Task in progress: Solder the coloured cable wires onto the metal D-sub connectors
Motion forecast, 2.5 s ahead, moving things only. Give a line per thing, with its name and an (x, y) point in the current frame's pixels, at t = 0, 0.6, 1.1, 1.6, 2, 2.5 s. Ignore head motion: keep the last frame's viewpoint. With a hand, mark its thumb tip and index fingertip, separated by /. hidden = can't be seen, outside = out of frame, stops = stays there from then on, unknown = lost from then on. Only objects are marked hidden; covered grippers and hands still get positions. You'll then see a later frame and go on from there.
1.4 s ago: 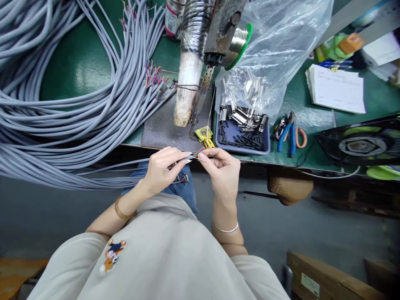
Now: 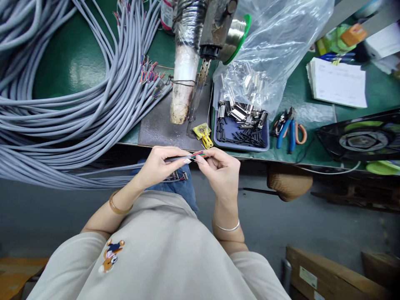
left hand: (191, 161)/(195, 158) (191, 160)/(191, 158) (190, 159)/(188, 159) (191, 158)/(186, 163) (197, 159)/(183, 158) (192, 152)/(183, 154)

